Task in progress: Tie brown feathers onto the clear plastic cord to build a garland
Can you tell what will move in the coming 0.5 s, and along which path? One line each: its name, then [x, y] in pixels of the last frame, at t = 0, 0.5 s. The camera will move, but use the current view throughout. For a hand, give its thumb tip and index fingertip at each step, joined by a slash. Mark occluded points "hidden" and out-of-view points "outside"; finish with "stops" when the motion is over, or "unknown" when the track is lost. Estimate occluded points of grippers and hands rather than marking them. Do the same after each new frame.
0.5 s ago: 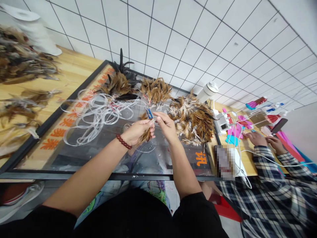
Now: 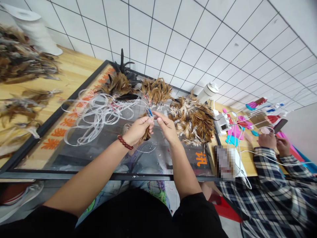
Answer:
left hand: [156, 118]/[153, 125] [151, 115]/[151, 119]
right hand: [158, 119]/[152, 112] [150, 122]/[150, 123]

